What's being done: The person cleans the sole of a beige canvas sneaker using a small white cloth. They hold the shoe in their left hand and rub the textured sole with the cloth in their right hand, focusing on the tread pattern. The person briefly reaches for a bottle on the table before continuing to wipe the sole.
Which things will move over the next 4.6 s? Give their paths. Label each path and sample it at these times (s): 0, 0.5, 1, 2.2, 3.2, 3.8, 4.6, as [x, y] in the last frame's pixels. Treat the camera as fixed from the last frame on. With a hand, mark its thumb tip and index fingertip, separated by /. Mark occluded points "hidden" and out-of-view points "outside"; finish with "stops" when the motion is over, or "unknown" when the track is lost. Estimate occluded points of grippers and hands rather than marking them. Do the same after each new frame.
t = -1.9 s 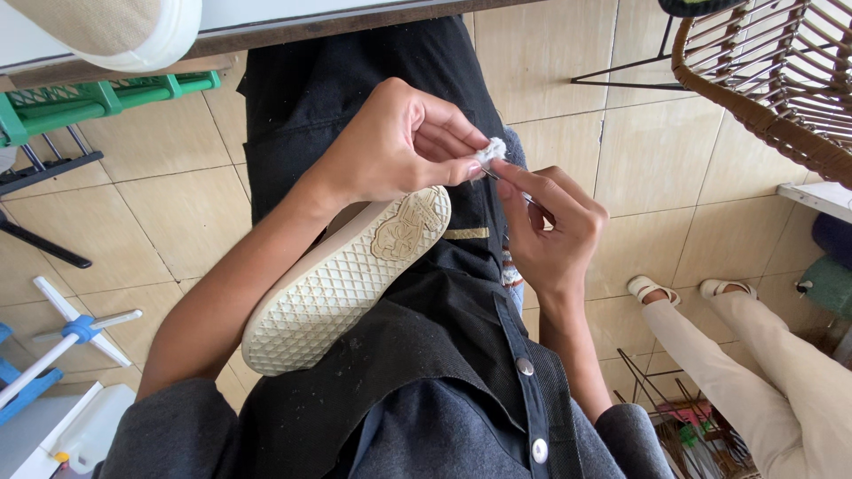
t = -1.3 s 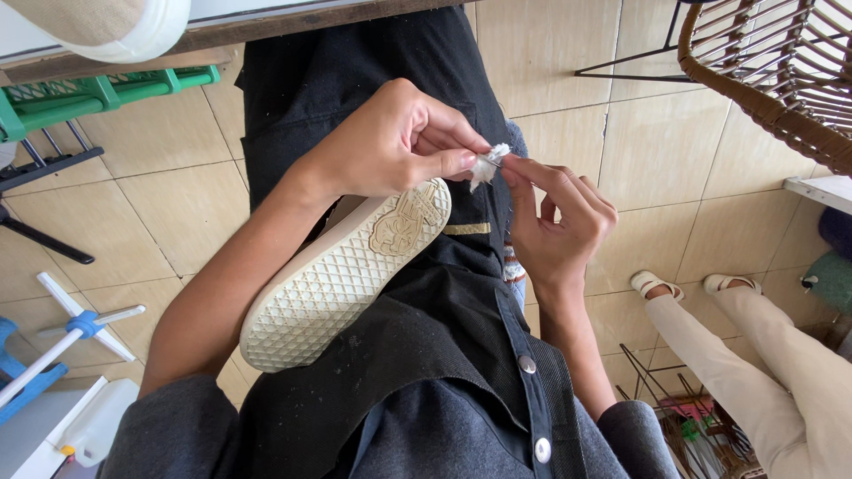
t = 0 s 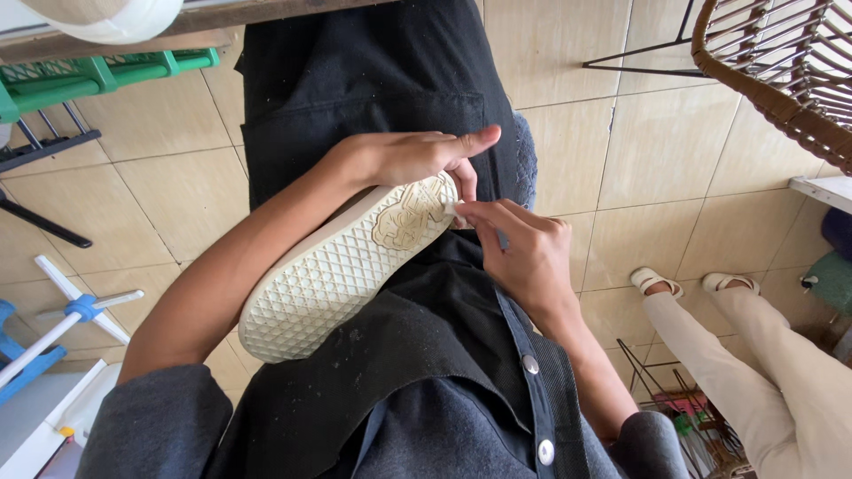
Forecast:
beige canvas sneaker with cream sole: [346, 266] [345, 273] [351, 280] [222, 356] [188, 330] [223, 350] [176, 337]
small white cloth: [451, 210] [446, 221] hidden hidden [342, 184] [273, 239] [311, 206]
left hand: [497, 122]/[467, 213] [504, 135]/[468, 224] [535, 58]/[418, 170] [146, 229]/[193, 271] outside/[264, 199] [124, 186]/[213, 251] outside/[265, 206]
right hand: [474, 214]/[461, 214] [468, 231]/[454, 227] [499, 157]/[482, 156] [357, 245]/[283, 258] [366, 195]/[360, 191] [294, 238]/[290, 248] [336, 209]/[333, 207]

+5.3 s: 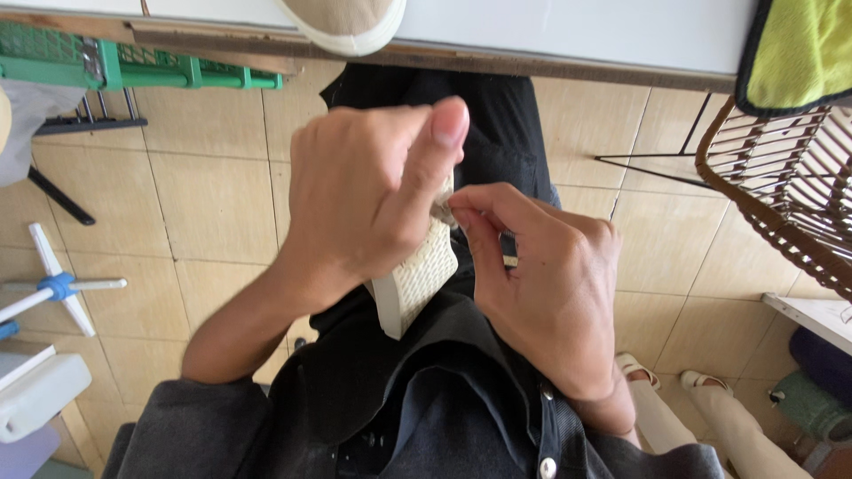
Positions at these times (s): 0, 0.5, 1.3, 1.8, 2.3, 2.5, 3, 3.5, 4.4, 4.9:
beige canvas sneaker with cream sole: [413, 269] [409, 250] [412, 262] [408, 267] [396, 258] [401, 262] [393, 248] [399, 245] [423, 257] [414, 258]
small white cloth: [443, 210] [440, 208] [445, 222] [437, 221] [410, 265] [422, 257] [422, 264] [407, 277] [511, 250] [509, 217]
left hand: [450, 122]/[413, 202] [408, 110]/[434, 185] [426, 137]/[459, 200] [422, 129]/[389, 212] [385, 132]/[404, 194] [395, 128]/[412, 189] [363, 99]/[434, 180] [374, 98]/[422, 170] [501, 307]/[505, 252] [506, 224]/[489, 217]
right hand: [467, 208]/[454, 212] [493, 206]/[447, 215] [494, 212]/[455, 223] [472, 220]/[439, 228] [429, 268]/[418, 262] [443, 267]/[429, 280] [431, 261]/[430, 272] [421, 274]/[423, 283] [520, 243]/[517, 251] [497, 224]/[506, 212]

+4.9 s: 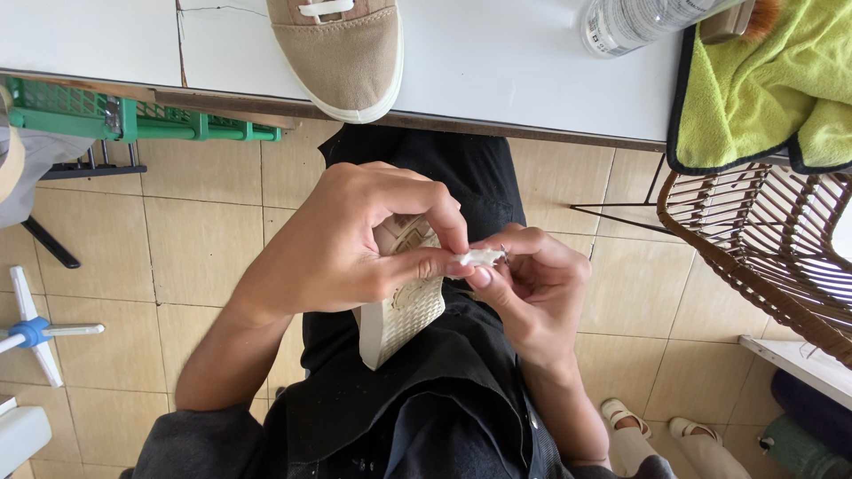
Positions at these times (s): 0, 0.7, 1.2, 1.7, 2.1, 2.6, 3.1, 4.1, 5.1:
beige canvas sneaker with cream sole: [402, 293] [390, 278] [386, 283] [383, 283] [367, 278] [363, 278] [375, 281] [376, 270] [387, 275]
small white cloth: [479, 259] [450, 216] [453, 227] [450, 245] [433, 240] [393, 298] [383, 300] [389, 269] [401, 314]
left hand: [476, 265]/[462, 260] [450, 242]/[452, 208] [442, 233]/[454, 223] [442, 256]/[440, 232] [409, 216]/[418, 221] [356, 198]/[387, 195] [351, 199]/[367, 205] [342, 197]/[369, 192] [343, 216]/[397, 205]
right hand: [471, 266]/[478, 256] [482, 232]/[487, 227] [470, 222]/[472, 227] [466, 231]/[468, 242] [447, 238]/[449, 236] [411, 303]/[407, 300] [400, 304]/[397, 305] [411, 275]/[402, 278] [421, 311]/[417, 317]

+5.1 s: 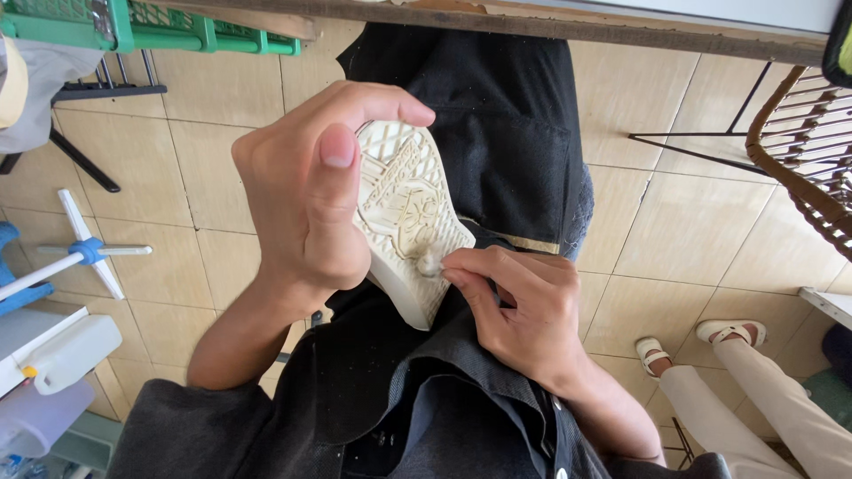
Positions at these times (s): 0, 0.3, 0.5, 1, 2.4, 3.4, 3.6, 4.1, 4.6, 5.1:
beige canvas sneaker with cream sole: [407, 224] [419, 220] [431, 215] [430, 218] [429, 219] [436, 256] [445, 264] [456, 248] [437, 260] [369, 308]
small white cloth: [429, 265] [421, 257] [429, 247] [468, 216] [424, 257] [468, 213] [463, 215] [447, 227] [428, 244] [449, 256]
left hand: [332, 133]/[424, 123] [360, 142]/[430, 121] [390, 136]/[436, 117] [380, 112]/[446, 108] [374, 135]/[441, 116] [369, 220]/[492, 137] [393, 242]/[502, 151] [427, 271]/[490, 137] [384, 262]/[467, 143] [391, 366]/[449, 173]
right hand: [453, 263]/[448, 269] [491, 272]/[438, 259] [462, 273]/[440, 257] [507, 228]/[485, 219] [457, 256]/[439, 261] [511, 213]/[495, 214] [511, 213]/[487, 217] [451, 261]/[463, 280] [429, 254]/[438, 311] [476, 258]/[472, 254]

